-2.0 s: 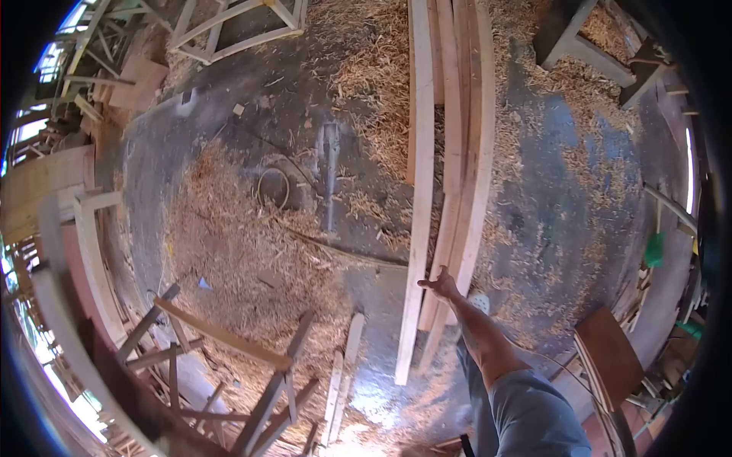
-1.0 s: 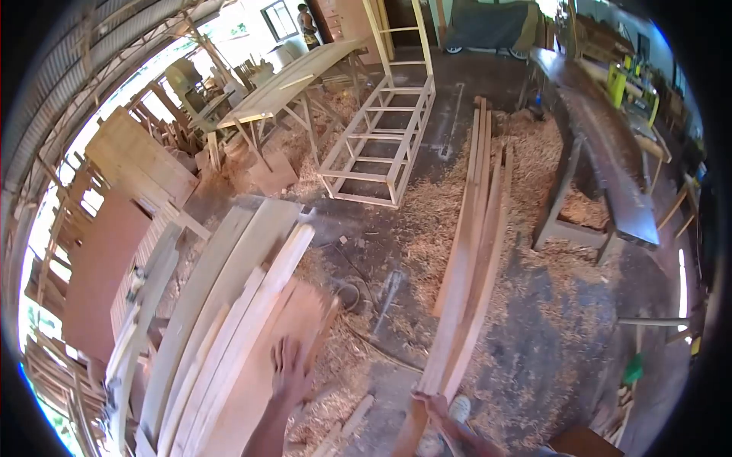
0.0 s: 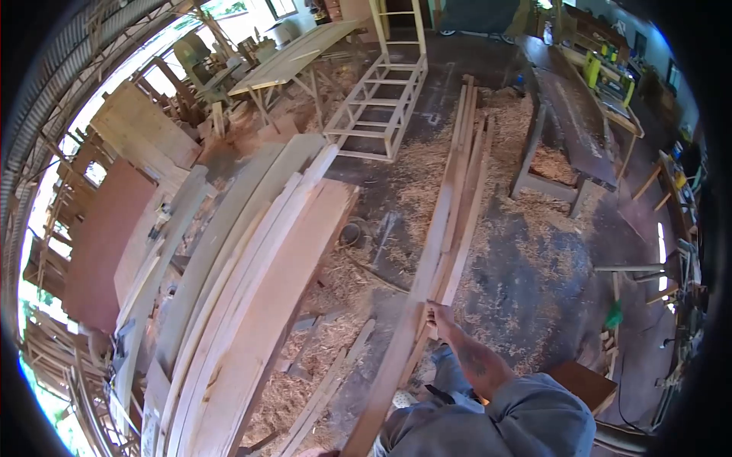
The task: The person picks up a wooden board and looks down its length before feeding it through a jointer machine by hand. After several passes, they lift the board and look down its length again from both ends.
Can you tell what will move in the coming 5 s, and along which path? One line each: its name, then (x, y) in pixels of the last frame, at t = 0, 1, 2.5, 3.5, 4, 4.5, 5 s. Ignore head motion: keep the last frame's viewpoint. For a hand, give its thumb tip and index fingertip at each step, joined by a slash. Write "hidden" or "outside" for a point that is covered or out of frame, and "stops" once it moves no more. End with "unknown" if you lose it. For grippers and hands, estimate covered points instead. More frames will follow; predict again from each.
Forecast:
long narrow wooden board: hidden (501, 233) (508, 220) (504, 226) (499, 249) (430, 276) (406, 381)

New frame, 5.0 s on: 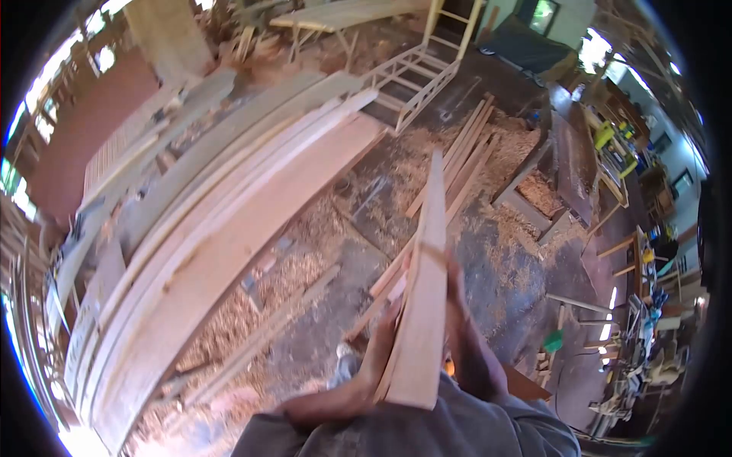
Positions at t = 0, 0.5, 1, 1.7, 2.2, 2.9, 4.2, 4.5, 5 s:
long narrow wooden board: (429, 268) (452, 258) (450, 242) (470, 251) (491, 276) (486, 264) (560, 241) (566, 226) (566, 194)
left hand: (398, 305)/(439, 318) (424, 257)/(468, 260) (429, 241)/(483, 259) (462, 285)/(509, 311) (469, 320)/(466, 343) (475, 251)/(466, 264) (562, 245)/(560, 260) (562, 243)/(552, 231) (559, 207)/(557, 191)
right hand: (453, 239)/(417, 249) (466, 206)/(437, 212) (465, 198)/(441, 200) (487, 226)/(452, 228) (494, 310)/(489, 321) (517, 419)/(527, 404) (524, 370)/(516, 379) (532, 349)/(522, 358) (538, 305)/(528, 316)

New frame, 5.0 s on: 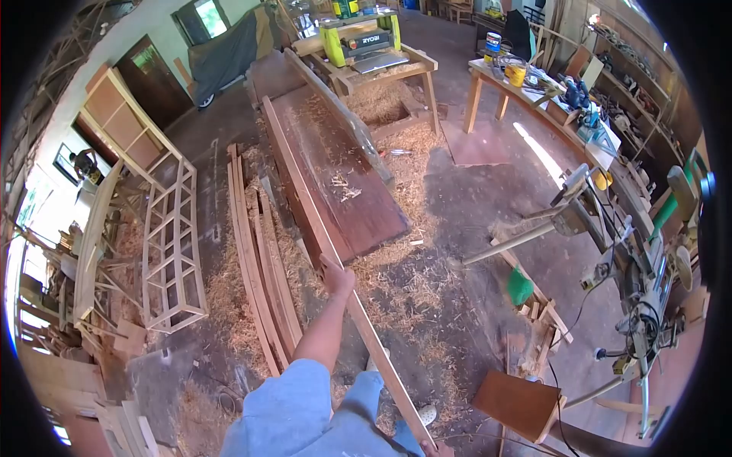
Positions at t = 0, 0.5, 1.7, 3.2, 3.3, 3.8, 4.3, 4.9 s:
long narrow wooden board: (328, 251) (319, 229) (316, 226) (313, 215) (303, 199) (300, 192) (300, 188) (300, 184)
left hand: (344, 270)/(318, 256) (333, 245)/(312, 233) (336, 255)/(311, 236) (332, 235)/(308, 223) (316, 211)/(294, 198) (315, 212)/(295, 198) unknown
right hand: (423, 443)/(427, 447) (410, 422)/(414, 434) (405, 401)/(410, 411) (392, 384)/(401, 393) (385, 374)/(394, 383) (384, 365)/(392, 378) unknown

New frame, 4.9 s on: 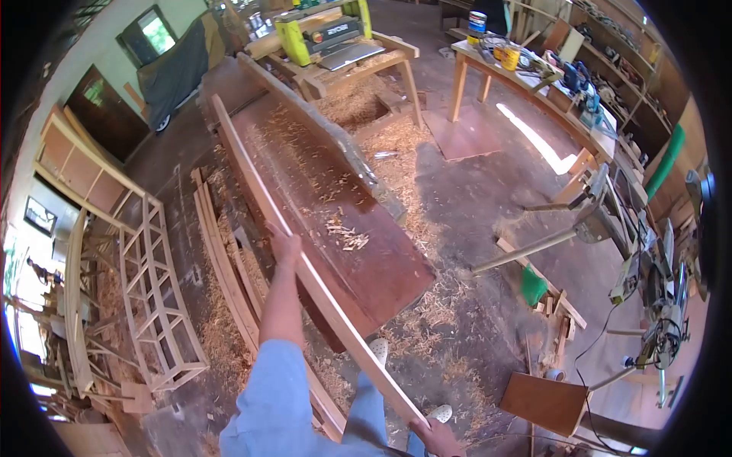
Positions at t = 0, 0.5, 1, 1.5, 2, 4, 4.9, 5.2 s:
long narrow wooden board: (288, 242) (313, 284) (303, 255) (295, 240) (325, 300) hidden (283, 228) (312, 283)
left hand: (293, 238)/(264, 224) (357, 331)/(321, 315) (317, 271)/(286, 254) (290, 227)/(262, 210) (377, 350)/(338, 334) unknown
right hand: (414, 425)/(421, 427) outside (445, 445)/(446, 445) (418, 411)/(421, 413) outside unknown

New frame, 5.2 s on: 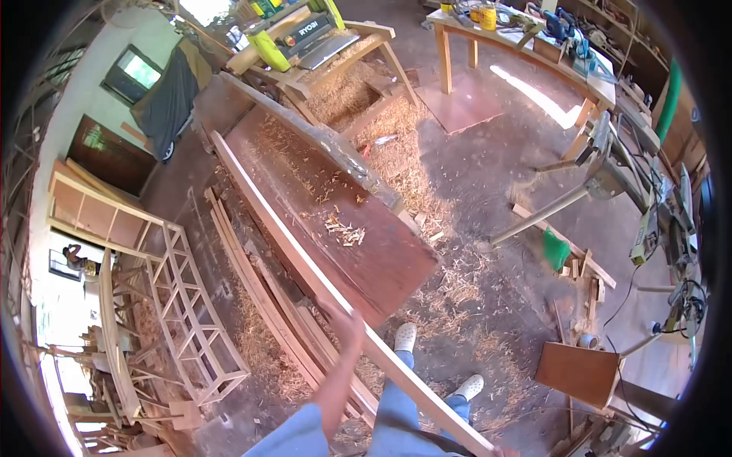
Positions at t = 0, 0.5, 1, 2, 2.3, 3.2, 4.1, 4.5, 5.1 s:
long narrow wooden board: (319, 283) (319, 283) (285, 237) (313, 271) (291, 245) (285, 232) (316, 270) (295, 245) (272, 207)
left hand: (350, 311)/(315, 300) (348, 306)/(314, 296) (282, 223)/(256, 216) (393, 349)/(355, 339) (313, 261)/(283, 250) (314, 250)/(283, 243) (341, 288)/(307, 278) (308, 249)/(279, 239) (267, 189)/(246, 185)
right hand: (488, 449)/(492, 445) (493, 445)/(493, 448) (417, 393)/(426, 396) (476, 418)/(484, 415) (442, 407)/(455, 401) (429, 389)/(442, 382) (474, 431)/(479, 431) (459, 415)/(463, 419) (389, 345)/(402, 349)

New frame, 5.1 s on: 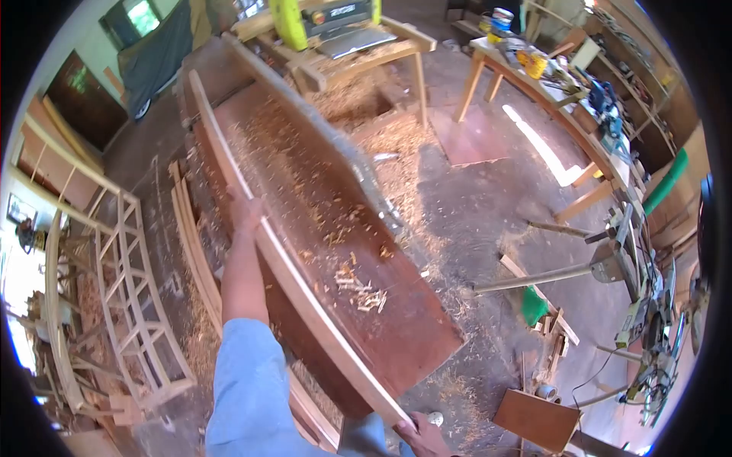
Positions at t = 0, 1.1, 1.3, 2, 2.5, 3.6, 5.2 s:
long narrow wooden board: (265, 238) (318, 339) (302, 315) (259, 235) (325, 339) (257, 231) (282, 255)
left hand: (256, 201)/(227, 188) (360, 373)/(319, 361) (323, 324)/(281, 308) (251, 203)/(223, 187) (386, 398)/(347, 388) (251, 196)/(222, 186) (296, 258)/(260, 240)
right hand: (401, 424)/(407, 421) outside outside (399, 427)/(402, 423) outside (406, 428)/(417, 419) (432, 448)/(437, 437)

